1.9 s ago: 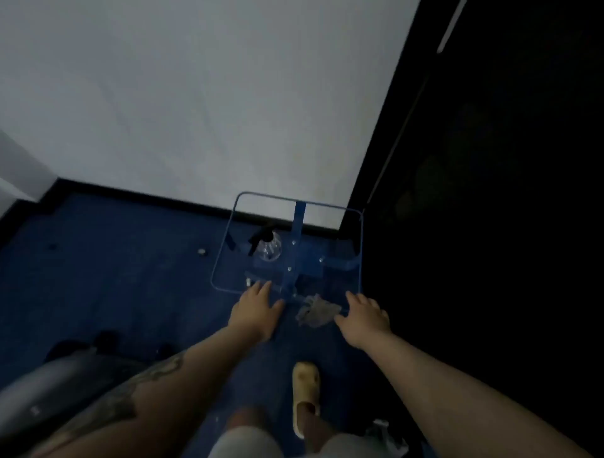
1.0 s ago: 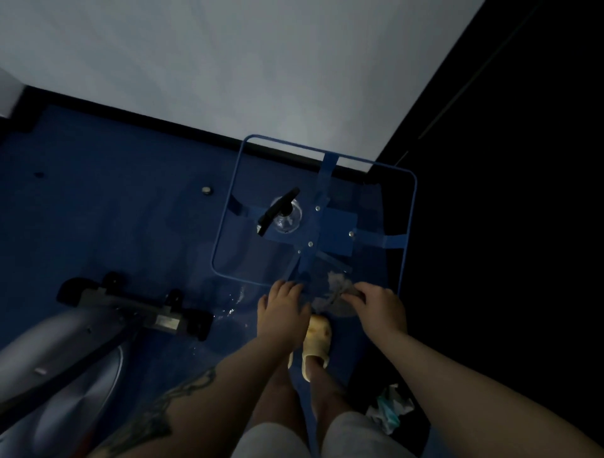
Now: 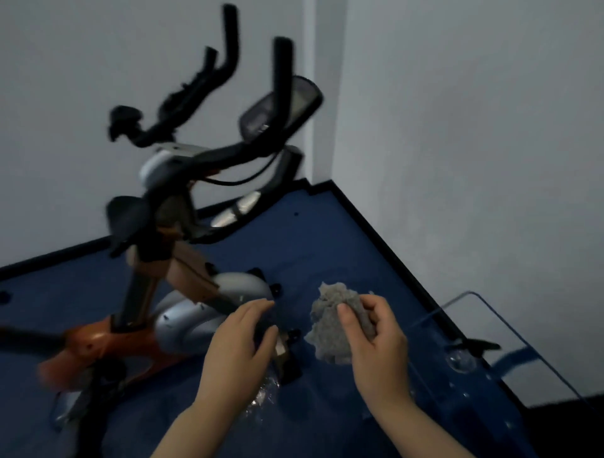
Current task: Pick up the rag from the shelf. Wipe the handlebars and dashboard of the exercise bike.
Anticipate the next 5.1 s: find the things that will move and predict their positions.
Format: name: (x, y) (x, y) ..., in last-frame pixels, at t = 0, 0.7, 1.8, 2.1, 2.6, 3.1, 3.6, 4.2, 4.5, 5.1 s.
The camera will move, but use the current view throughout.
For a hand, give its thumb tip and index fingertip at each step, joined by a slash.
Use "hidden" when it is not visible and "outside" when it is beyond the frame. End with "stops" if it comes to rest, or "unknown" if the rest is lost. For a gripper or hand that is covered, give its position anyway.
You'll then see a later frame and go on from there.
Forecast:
gray rag: (335, 324) (161, 266) (152, 224) (148, 214) (153, 224) (134, 238) (166, 219) (153, 226) (160, 218) (152, 230)
left hand: (276, 327)/(276, 302) (64, 274)/(79, 239) (105, 203)/(126, 186) (86, 205)/(108, 191) (73, 206)/(103, 195) (88, 207)/(109, 195) (100, 199)/(124, 190) (106, 208)/(126, 197) (103, 208)/(130, 202) (104, 201)/(125, 196)
right hand: (343, 309)/(346, 310) (128, 238)/(146, 234) (105, 229)/(116, 227) (105, 214)/(110, 208) (88, 241)/(99, 233) (92, 226)/(89, 218) (129, 203)/(134, 199) (102, 223)/(118, 213) (123, 214)/(126, 202) (89, 241)/(92, 240)

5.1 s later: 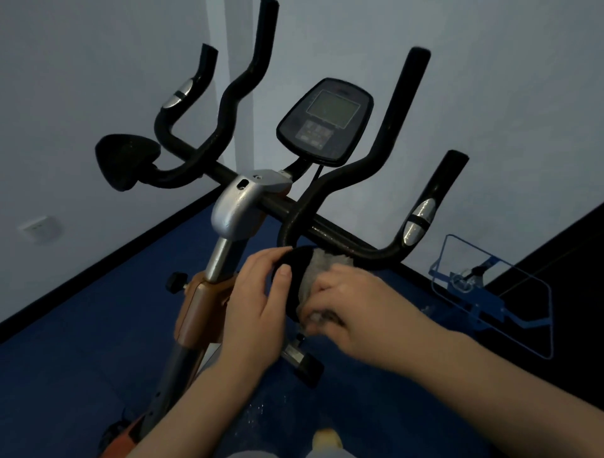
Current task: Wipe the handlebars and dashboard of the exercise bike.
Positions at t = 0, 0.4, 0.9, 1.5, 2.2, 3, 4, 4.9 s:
gray rag: (321, 279) (356, 245) (330, 231) (365, 255) (420, 204) (454, 152) (347, 248) (295, 220)
left hand: (285, 266)/(295, 250) (314, 230)/(314, 211) (300, 234)/(301, 225) (327, 235)/(336, 223) (378, 226)/(374, 226) (380, 226)/(359, 248) (291, 237)/(281, 230) (294, 237)/(284, 243)
right hand: (303, 321)/(294, 319) (361, 253)/(350, 250) (325, 249)/(321, 231) (377, 267)/(366, 256) (412, 225)/(401, 213) (482, 145)/(459, 146) (337, 243)/(346, 242) (302, 220)/(289, 225)

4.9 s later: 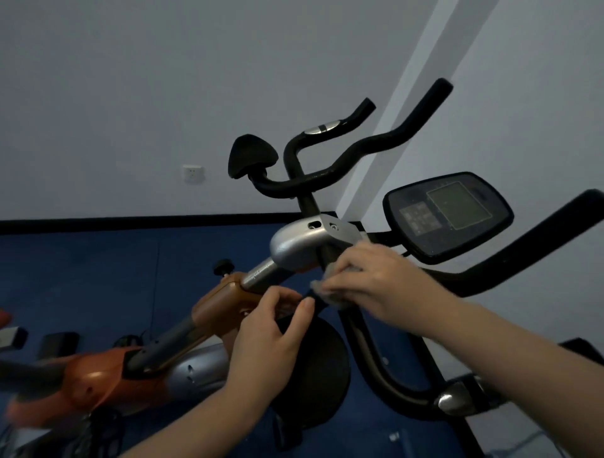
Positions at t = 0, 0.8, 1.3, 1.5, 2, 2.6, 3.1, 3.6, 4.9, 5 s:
gray rag: (333, 287) (361, 281) (363, 280) (332, 277) (398, 274) (457, 269) (448, 278) (517, 255) (509, 304) (529, 302)
left hand: (311, 304)/(308, 301) (315, 305)/(310, 301) (312, 308)/(311, 298) (310, 310)/(310, 301) (354, 292)/(357, 276) (400, 273)/(406, 262) (419, 270)/(424, 267) (469, 265)/(469, 269) (461, 268)/(465, 275) (459, 268)/(466, 273)
right hand: (338, 293)/(325, 287) (364, 286)/(351, 276) (335, 267)/(330, 266) (311, 273)/(309, 275) (391, 273)/(384, 269) (451, 268)/(447, 255) (443, 281)/(430, 272) (515, 263)/(508, 259) (521, 268)/(519, 288) (518, 267)/(522, 285)

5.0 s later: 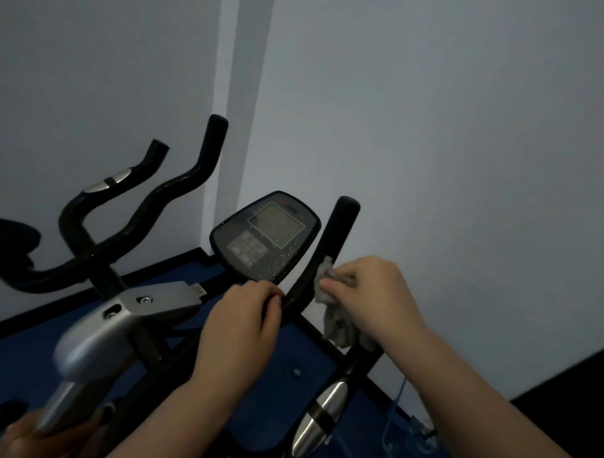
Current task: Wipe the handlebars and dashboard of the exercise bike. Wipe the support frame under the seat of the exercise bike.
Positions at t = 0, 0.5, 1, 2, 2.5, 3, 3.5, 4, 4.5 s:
gray rag: (336, 302) (276, 337) (263, 334) (149, 347) (148, 343) (137, 338) outside hidden hidden
left hand: (276, 297)/(285, 298) (190, 346)/(202, 324) (156, 356)/(176, 342) (96, 394)/(123, 394) (102, 399)/(124, 394) (102, 404)/(129, 390) outside unknown
right hand: (319, 275)/(328, 289) (259, 308)/(258, 305) (253, 312)/(253, 306) (127, 368)/(151, 355) (129, 362)/(151, 351) (118, 339)/(132, 332) outside unknown

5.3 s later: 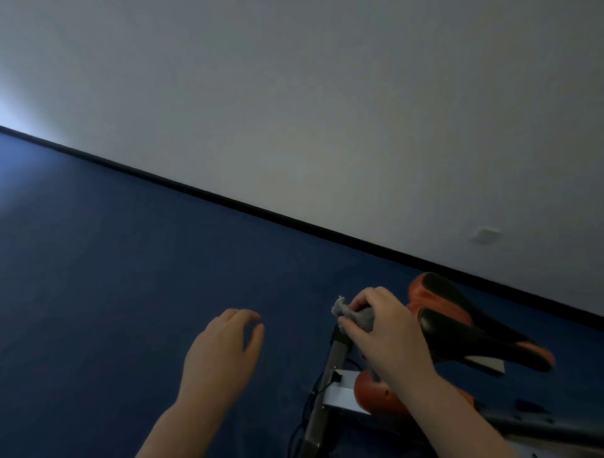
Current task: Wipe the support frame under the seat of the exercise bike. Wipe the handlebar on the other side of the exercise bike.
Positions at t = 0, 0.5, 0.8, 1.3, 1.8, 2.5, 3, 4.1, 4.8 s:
gray rag: (354, 315) (282, 213) (302, 188) (386, 162) (447, 146) (545, 194) outside outside outside
left hand: (262, 320)/(263, 314) (233, 210)/(238, 210) (256, 177)/(260, 178) (342, 139)/(344, 141) (413, 120)/(417, 124) (528, 171)/(538, 175) outside outside outside
right hand: (340, 320)/(355, 318) (270, 216)/(278, 211) (292, 191)/(298, 187) (380, 161)/(385, 158) (446, 144)/(449, 142) (545, 193)/(550, 193) outside outside outside

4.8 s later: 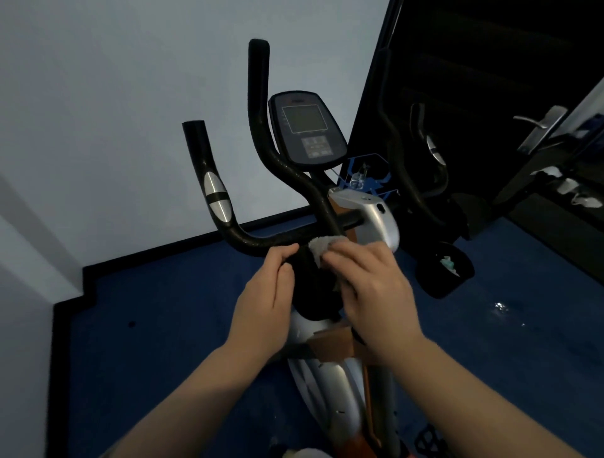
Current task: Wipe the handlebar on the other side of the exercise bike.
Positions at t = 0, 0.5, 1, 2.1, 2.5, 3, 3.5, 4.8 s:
gray rag: (326, 249) (308, 301) (336, 300) (339, 221) (333, 214) (299, 175) (271, 156) (270, 83)
left hand: (287, 263)/(305, 248) (289, 263)/(305, 248) (291, 259)/(303, 244) (305, 222)/(305, 216) (309, 218)/(309, 212) (238, 161)/(237, 146) (212, 117)/(220, 132) (216, 117)/(223, 124)
right hand: (345, 276)/(329, 254) (304, 290)/(303, 271) (329, 272)/(321, 256) (332, 227)/(332, 220) (330, 218)/(328, 211) (295, 175)/(295, 170) (264, 137)/(262, 138) (275, 42)/(269, 38)

